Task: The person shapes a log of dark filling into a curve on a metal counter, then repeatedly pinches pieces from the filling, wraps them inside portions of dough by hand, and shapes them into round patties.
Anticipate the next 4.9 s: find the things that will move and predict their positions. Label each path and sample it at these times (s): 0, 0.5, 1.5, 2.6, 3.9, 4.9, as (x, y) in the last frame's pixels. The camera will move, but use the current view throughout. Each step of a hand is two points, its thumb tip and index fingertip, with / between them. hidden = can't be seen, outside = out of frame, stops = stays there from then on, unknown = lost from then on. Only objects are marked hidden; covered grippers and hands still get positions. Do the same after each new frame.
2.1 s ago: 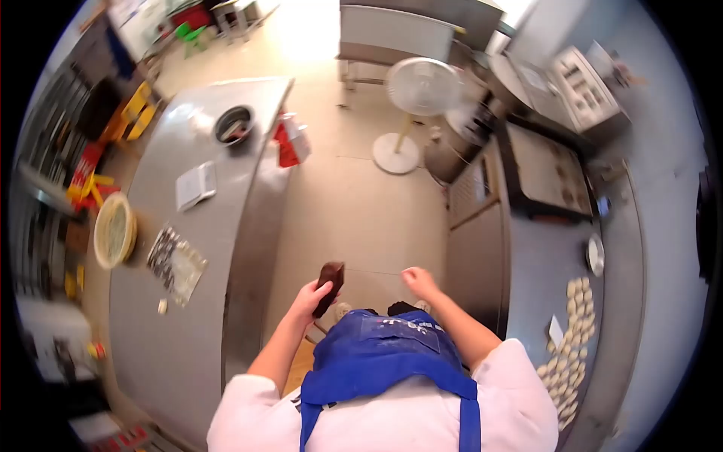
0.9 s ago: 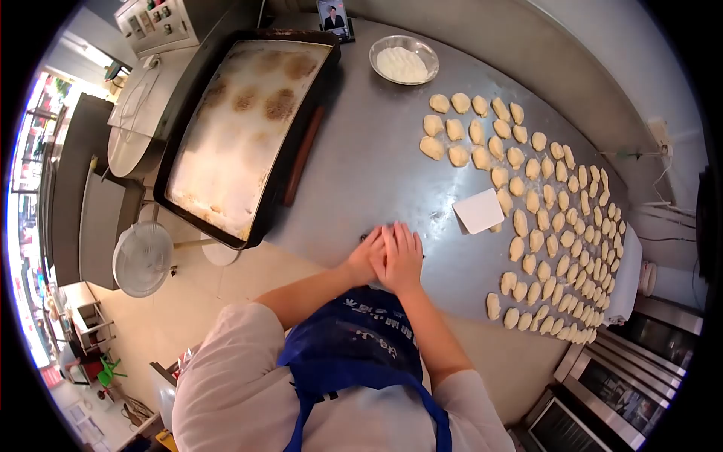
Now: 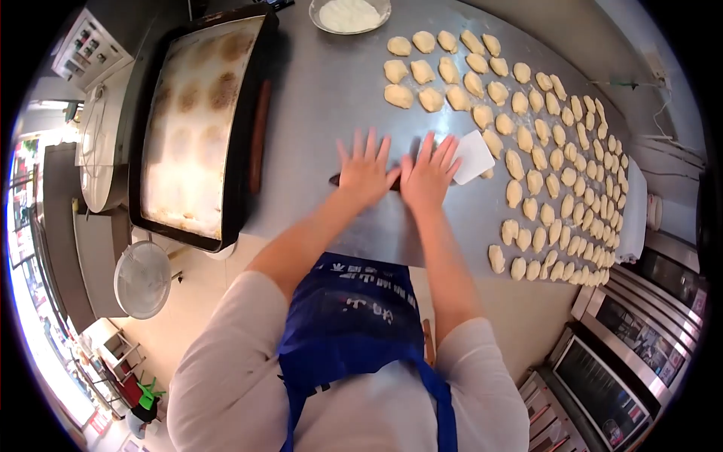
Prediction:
dark filling log: (394, 183) (389, 224) (379, 223) (390, 193) (371, 199) (382, 213)
left hand: (395, 179)/(386, 145) (393, 246)/(392, 206) (354, 238)/(348, 199) (332, 231)/(323, 211) (429, 219)/(456, 211) (327, 193)/(351, 180)
right hand: (401, 169)/(425, 145) (425, 222)/(448, 201) (404, 241)/(428, 217) (438, 230)/(444, 206) (454, 193)/(465, 159) (349, 159)/(348, 129)

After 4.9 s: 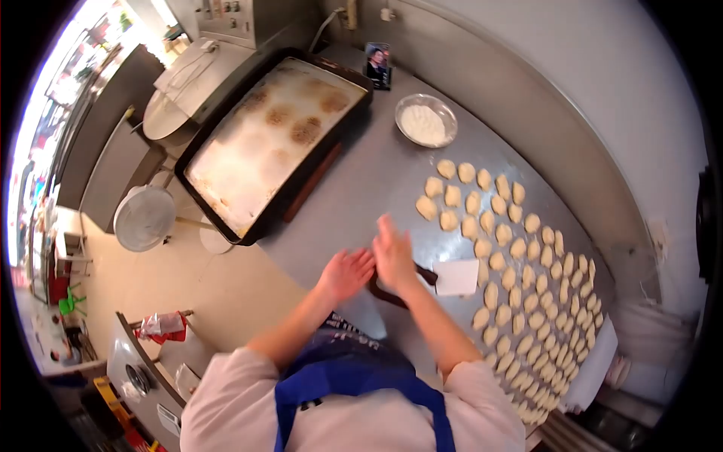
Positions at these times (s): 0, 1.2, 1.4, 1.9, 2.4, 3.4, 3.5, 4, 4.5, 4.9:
dark filling log: (375, 287) (374, 270) stops
pale dough portion: (426, 208) (424, 208) (425, 209) (394, 289) (420, 312) (413, 305) (405, 311) (389, 331) (400, 326) (396, 321)
left hand: (345, 250)/(367, 250) (423, 223)/(430, 210) (423, 211)/(423, 205) (401, 269)/(415, 282) (427, 311)/(437, 308) (415, 302)/(425, 294) (412, 300)/(423, 300) (404, 310)/(412, 315) (405, 335)/(418, 306) (397, 333)/(416, 309)
right hand: (377, 235)/(387, 213) (495, 298)/(510, 294) (461, 285)/(477, 276) (394, 293)/(398, 281) (427, 310)/(425, 296) (427, 301)/(418, 286) (419, 303)/(413, 286) (399, 308)/(392, 306) (415, 319)/(423, 312) (424, 317)/(424, 323)

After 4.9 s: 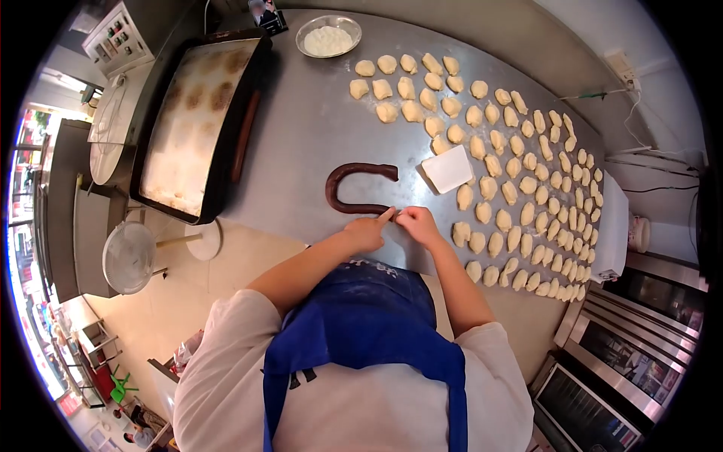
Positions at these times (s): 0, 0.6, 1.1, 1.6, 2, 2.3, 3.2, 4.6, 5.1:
pale dough portion: (373, 229) (364, 215) (370, 221) (355, 198) (342, 201) (355, 206) (334, 205) (285, 195) (240, 207)
small piece of dark filling: (399, 215) (413, 208) (388, 208) (364, 199) (354, 201) (365, 213) hidden hidden hidden
left hand: (379, 242)/(389, 209) (369, 203)/(374, 201) (377, 203)/(390, 203) (369, 200)/(372, 190) (353, 190)/(362, 189) (370, 203)/(379, 192) (344, 183)/(371, 179) (291, 182)/(321, 177) (275, 208)/(267, 198)
right hand: (398, 213)/(402, 220) (421, 188)/(411, 197) (384, 210)/(389, 193) (374, 210)/(376, 202) (377, 211)/(379, 200) (368, 199)/(360, 190) (353, 190)/(350, 193) (305, 195)/(301, 177) (261, 184)/(258, 174)

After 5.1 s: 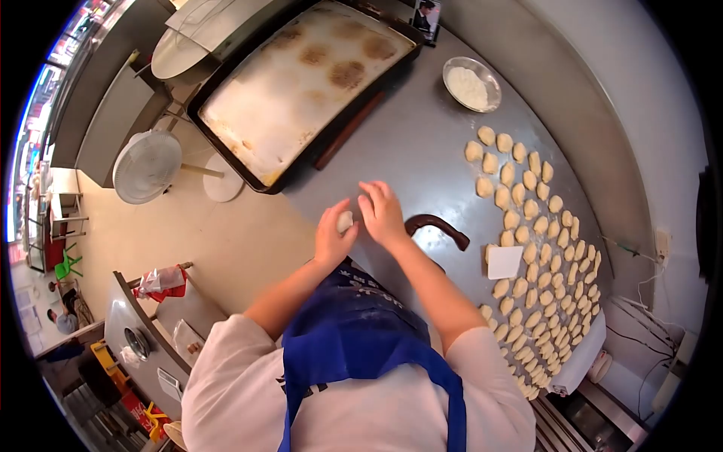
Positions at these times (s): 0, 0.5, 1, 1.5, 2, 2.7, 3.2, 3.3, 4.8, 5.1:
wooden rolling pin: (348, 130) (380, 121) (443, 116) stops
pale dough portion: (345, 221) (344, 221) (343, 221) (343, 221) (305, 186) stops
pale dough portion: (507, 238) (507, 238) (507, 238) (507, 238) (507, 238) (507, 240) (460, 240) (449, 259) (442, 271) (441, 276)
left hand: (359, 226)/(351, 209) (365, 211)/(351, 180) (377, 214)/(368, 180) (346, 228)/(338, 209) (307, 186)/(304, 191) (370, 244)/(370, 238) (468, 244)/(471, 252) (451, 244)/(459, 250) (454, 249)/(463, 261) (449, 251)/(458, 256)
right hand: (361, 199)/(360, 185) (362, 161)/(364, 154) (435, 154)/(437, 141) (441, 243)/(446, 233) (455, 275)/(459, 270) (503, 245)/(514, 238) (456, 258)/(467, 244) (457, 276)/(471, 261) (461, 263)/(461, 245) (452, 255)/(441, 253)

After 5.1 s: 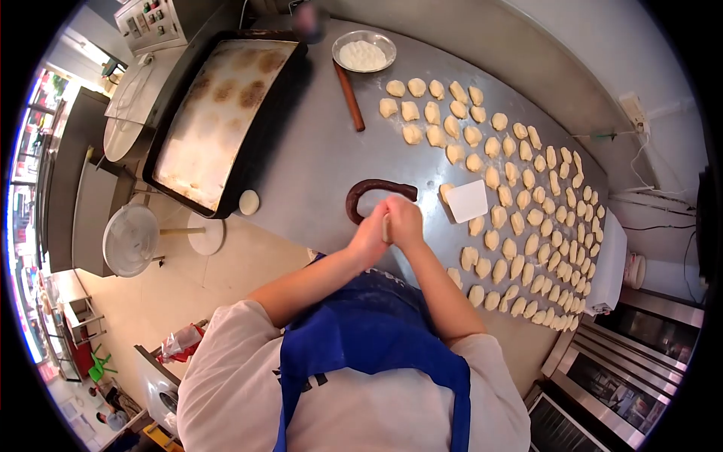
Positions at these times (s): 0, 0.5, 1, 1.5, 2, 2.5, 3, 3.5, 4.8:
pale dough portion: (386, 228) (383, 243) (371, 235) (359, 227) (374, 226) (386, 215) (373, 211) (389, 213) (383, 209)
small piece of dark filling: hidden hidden (408, 235) (418, 229) (429, 222) (389, 216) (374, 209) (389, 214) hidden
left hand: (380, 200)/(397, 204) (391, 249)/(392, 224) (380, 259)/(396, 225) (366, 215)/(368, 216) (375, 213)/(384, 216) (387, 212)/(398, 203) (380, 209)/(380, 199) (388, 203)/(399, 200) (379, 192)/(379, 180)
right hand: (386, 203)/(380, 207) (403, 238)/(410, 225) (410, 232)/(407, 237) (421, 207)/(415, 219) (434, 208)/(424, 218) (395, 224)/(399, 211) (399, 223)/(401, 221) (398, 206)/(391, 197) (391, 186)/(383, 200)

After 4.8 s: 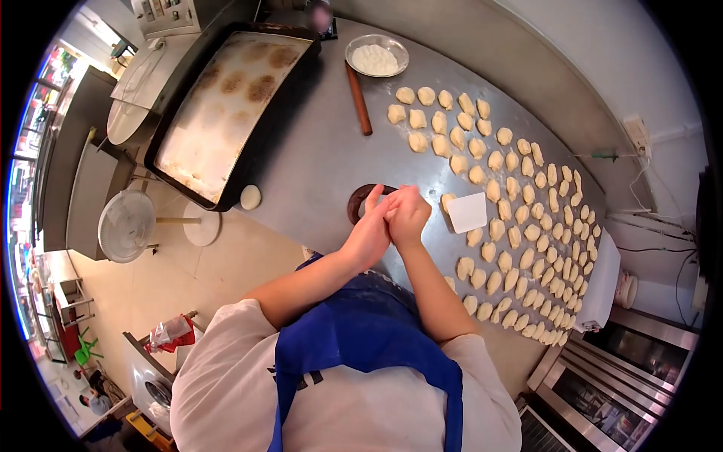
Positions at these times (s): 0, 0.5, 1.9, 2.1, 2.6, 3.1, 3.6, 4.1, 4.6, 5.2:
pale dough portion: (387, 215) (377, 200) hidden hidden hidden (289, 203) (249, 193) stops
pale dough portion: (418, 141) (418, 141) (418, 141) (418, 141) (418, 141) (418, 141) (418, 142) (435, 155) (373, 207) (388, 216)
left hand: (385, 198)/(385, 185) (366, 190)/(389, 190) (329, 217)/(318, 193) (338, 203)/(326, 173) (336, 204)/(324, 175) (292, 203)/(287, 202) (281, 188)/(267, 171) (342, 203)/(342, 192) (368, 192)/(385, 192) (392, 207)/(405, 200)
right hand: (397, 193)/(388, 206) (388, 192)/(383, 173) (381, 211)/(391, 190) (385, 216)/(395, 195) (386, 222)/(398, 202) (369, 224)/(377, 206) (414, 151)/(425, 143) (439, 150)/(437, 148) (380, 203)/(383, 185) (406, 206)/(387, 200)

